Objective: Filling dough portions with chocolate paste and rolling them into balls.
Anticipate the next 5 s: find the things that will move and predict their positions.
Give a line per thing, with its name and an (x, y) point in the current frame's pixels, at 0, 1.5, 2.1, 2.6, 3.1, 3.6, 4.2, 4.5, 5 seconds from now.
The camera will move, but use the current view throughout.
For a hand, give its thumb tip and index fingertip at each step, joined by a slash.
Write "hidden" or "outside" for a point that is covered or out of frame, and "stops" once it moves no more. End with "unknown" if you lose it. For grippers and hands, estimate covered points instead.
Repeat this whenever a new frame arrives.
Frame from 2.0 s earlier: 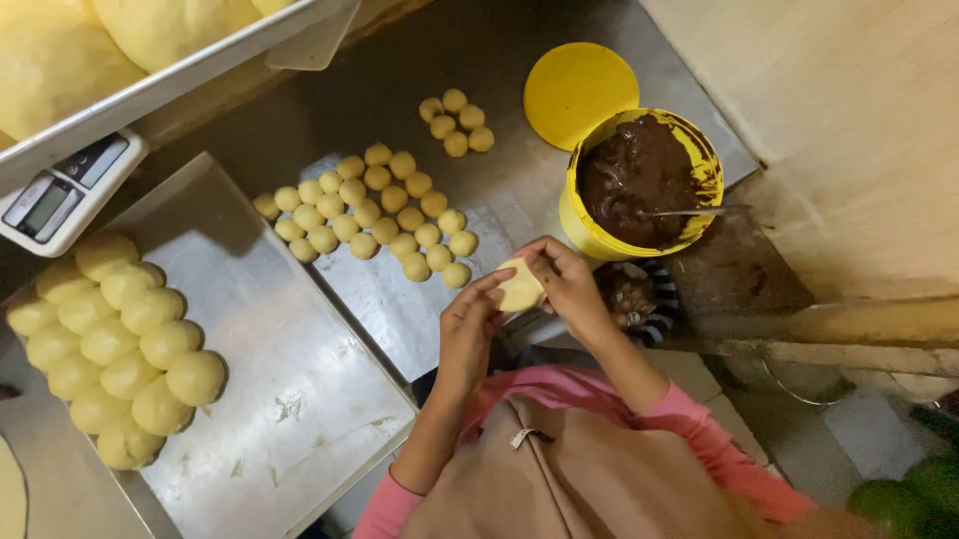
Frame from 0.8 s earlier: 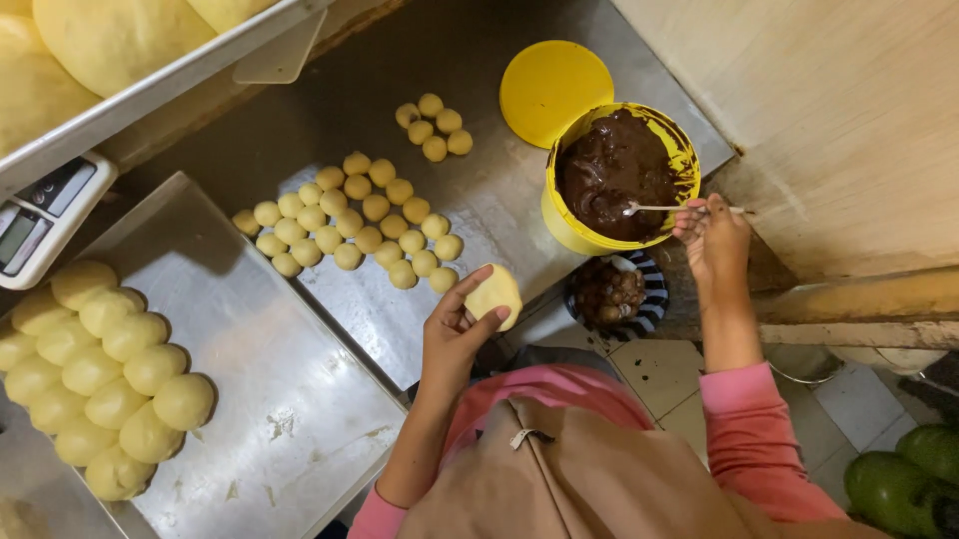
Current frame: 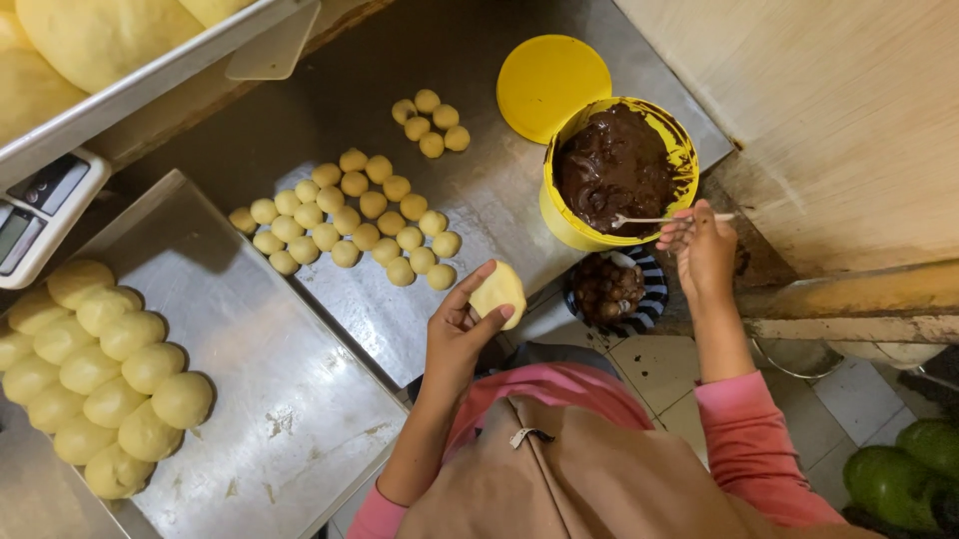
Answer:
small dough portion: (499, 295) (502, 278) (500, 275) (507, 275) (506, 276) (506, 267) (502, 267) (511, 266) (509, 269)
metal spoon: (664, 220) (586, 249) (601, 256) (597, 236) (591, 231) (612, 217) (648, 210) (630, 223) (630, 223)
left hand: (504, 314)/(484, 273) (519, 310)/(498, 240) (519, 309)/(495, 240) (525, 310)/(501, 236) (520, 312)/(498, 240) (521, 302)/(492, 230) (528, 300)/(485, 231) (537, 301)/(495, 228) (532, 308)/(492, 232)
right hand: (706, 200)/(680, 214) (645, 218)/(627, 234) (672, 237)/(653, 247) (663, 199)/(646, 217) (643, 198)/(629, 210) (694, 145)/(662, 176) (654, 201)/(646, 214) (640, 239)/(706, 185) (530, 305)/(536, 296)

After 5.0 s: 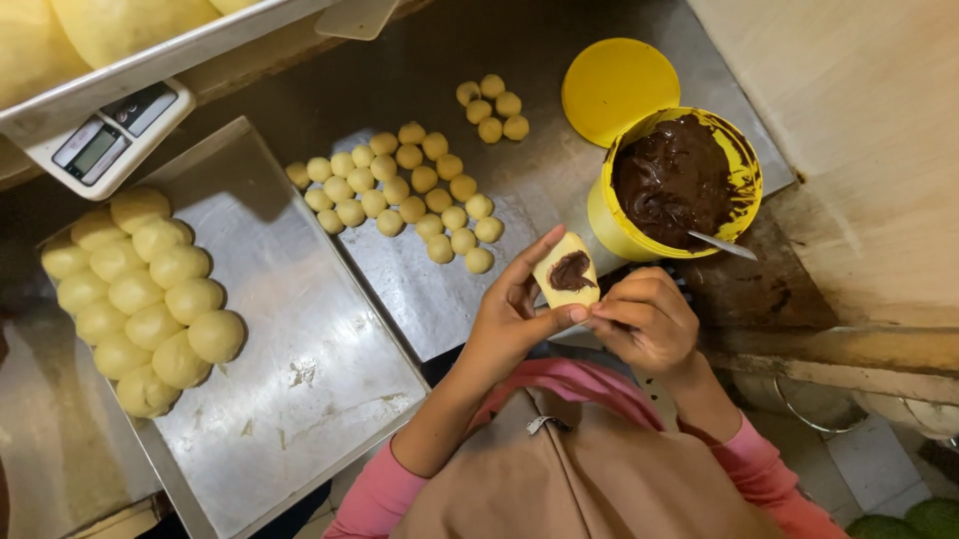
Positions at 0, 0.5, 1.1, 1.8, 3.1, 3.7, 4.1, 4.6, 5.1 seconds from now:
small dough portion: (568, 273) (563, 278) (552, 289) (566, 274) (542, 291) (556, 286) (553, 296) stops
left hand: (586, 316)/(556, 231) (582, 316)/(565, 245) (584, 325)/(524, 239) (548, 291)/(544, 279) (538, 300)/(493, 247) (547, 303)/(547, 297) (562, 312)/(550, 266) (539, 314)/(537, 306) (560, 324)/(529, 296)
right hand: (584, 312)/(593, 305) (579, 308)/(591, 287) (576, 278)/(574, 260) (588, 272)/(581, 246) (566, 294)/(530, 281) (580, 278)/(546, 270) (567, 286)/(567, 273) (585, 268)/(528, 261) (574, 298)/(561, 270)

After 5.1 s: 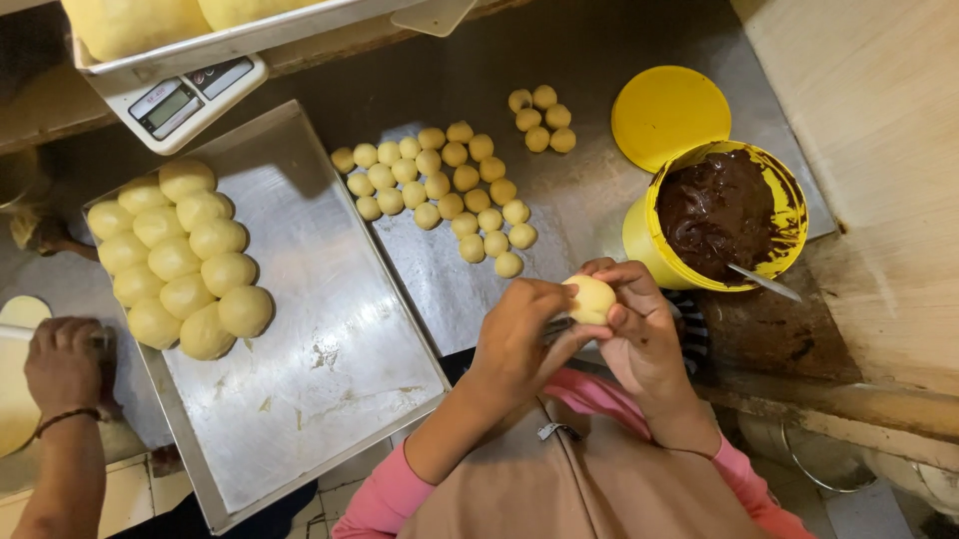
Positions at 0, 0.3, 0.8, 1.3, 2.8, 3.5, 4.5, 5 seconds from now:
small dough portion: (589, 299) (586, 296) (583, 306) (569, 304) (578, 291) (525, 331) (500, 323) (508, 272)
left hand: (600, 328)/(574, 297) (593, 317)/(591, 307) (586, 326)/(581, 296) (574, 322)/(555, 289) (572, 302)/(569, 297) (459, 256)/(529, 219) (432, 264)/(499, 223) (433, 252)/(455, 222)
right hand: (614, 306)/(601, 277) (614, 315)/(604, 282) (597, 327)/(621, 273) (601, 304)/(582, 263) (597, 306)/(584, 259) (505, 341)/(497, 309) (502, 370)/(496, 302) (512, 292)/(509, 257)

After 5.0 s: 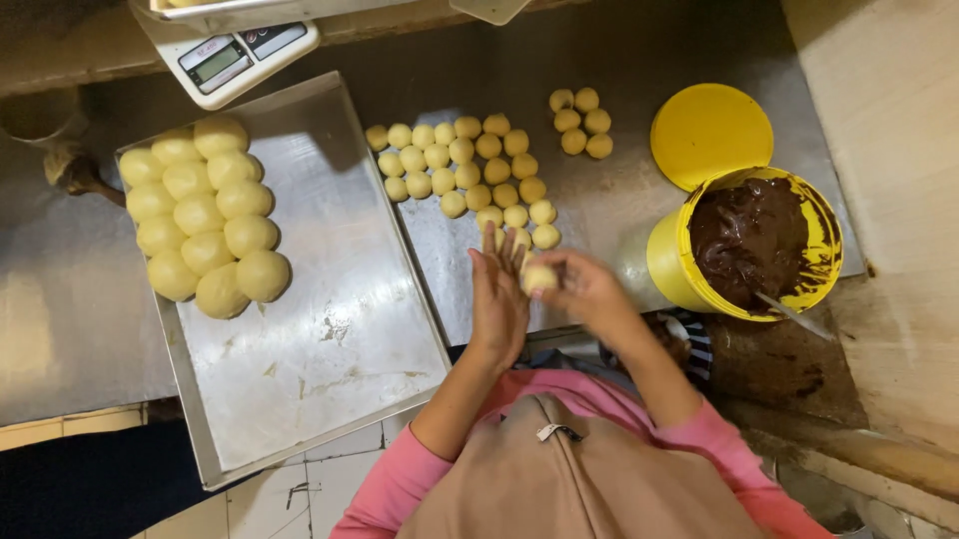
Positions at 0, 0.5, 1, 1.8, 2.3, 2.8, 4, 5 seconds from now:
small dough portion: (539, 279) (574, 171) (586, 167) stops
metal spoon: (790, 313) (790, 313) (790, 313) (790, 313) (790, 313) (790, 313) (790, 313) (823, 307)
small dough portion: (496, 245) (496, 245) (495, 246) (558, 268) (572, 271) (574, 277) (607, 292) (613, 286)
left hand: (464, 245)/(487, 218) (469, 264)/(462, 249) (497, 258)/(488, 242) (554, 267)/(552, 244) (575, 265)/(569, 264) (559, 265)/(564, 265) (595, 322)/(603, 269) (589, 314)/(584, 255)
right hand: (535, 297)/(536, 261) (566, 177)/(587, 149) (556, 208)/(566, 179) (580, 261)/(558, 250) (579, 268)/(577, 255) (593, 262)/(578, 255) (637, 274)/(614, 262) (848, 306)/(822, 308)

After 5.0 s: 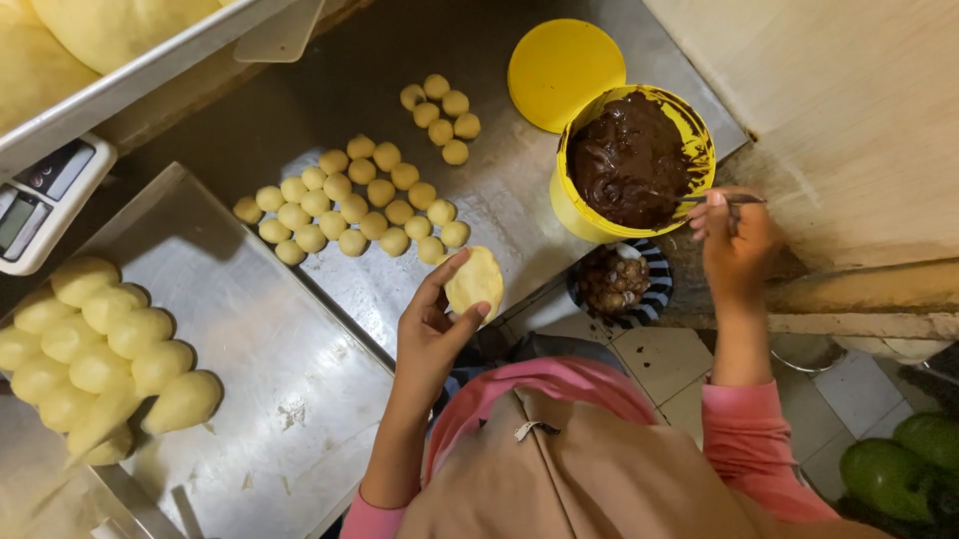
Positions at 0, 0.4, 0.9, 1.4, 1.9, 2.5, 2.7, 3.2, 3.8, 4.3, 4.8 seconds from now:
metal spoon: (701, 199) (680, 212) (687, 200) (737, 187) (652, 226) (607, 248) (615, 244) (639, 227) (615, 239) (656, 218) (680, 223)
small dough portion: (475, 284) (478, 283) (495, 279) (516, 264) (537, 244) (517, 245) (521, 250) (522, 258) (531, 267) (510, 250) (499, 254)
left hand: (488, 309)/(460, 252) (493, 308)/(466, 253) (514, 306)/(488, 247) (528, 293)/(513, 234) (551, 277)/(532, 211) (534, 278)/(503, 210) (533, 284)/(509, 212) (523, 294)/(508, 216) (531, 297)/(519, 216) (517, 289)/(498, 212) (519, 290)/(477, 226)
right hand: (720, 190)/(703, 200) (696, 198)/(676, 216) (725, 186)/(711, 191) (796, 187)/(775, 182) (713, 201)/(693, 204) (665, 255)/(643, 241) (677, 245)/(659, 240) (722, 224)/(708, 219) (683, 243)/(671, 233) (756, 225)/(733, 217) (683, 218)/(665, 219)

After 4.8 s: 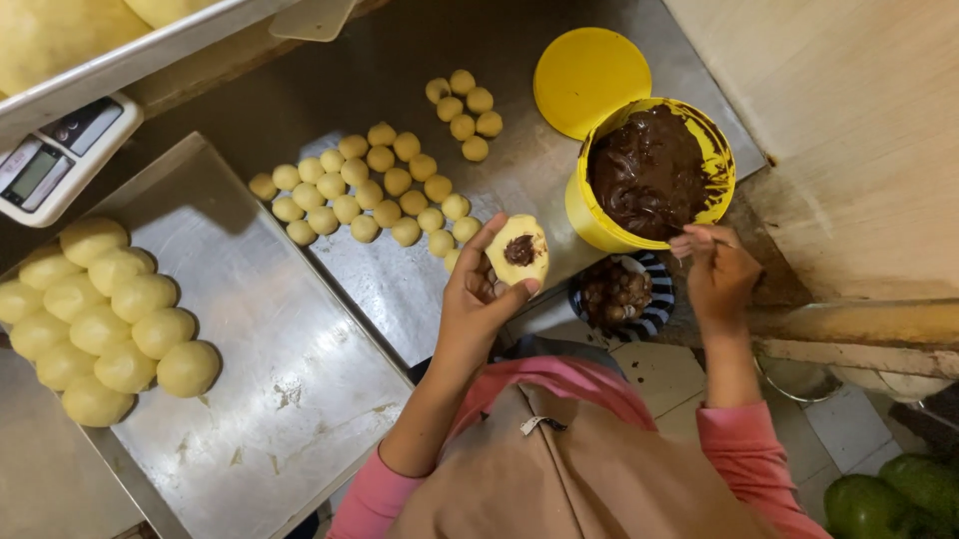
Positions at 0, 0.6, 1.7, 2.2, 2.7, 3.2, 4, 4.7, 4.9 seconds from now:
small dough portion: (518, 252) (559, 278) (555, 292) (546, 300) (540, 304) (554, 300) stops
left hand: (535, 288)/(498, 223) (575, 318)/(539, 239) (574, 325)/(554, 278) (558, 317)/(553, 299) (547, 314)/(534, 286) (550, 319)/(547, 315) (546, 338)/(547, 307) (539, 320)/(534, 313) (532, 318)/(548, 313)
right hand: (700, 232)/(681, 232) (606, 310)/(627, 293) (573, 318)/(584, 307) (566, 352)/(561, 264) (571, 302)/(569, 285) (558, 316)/(574, 295) (572, 321)/(572, 287) (577, 321)/(558, 304) (577, 324)/(566, 250)

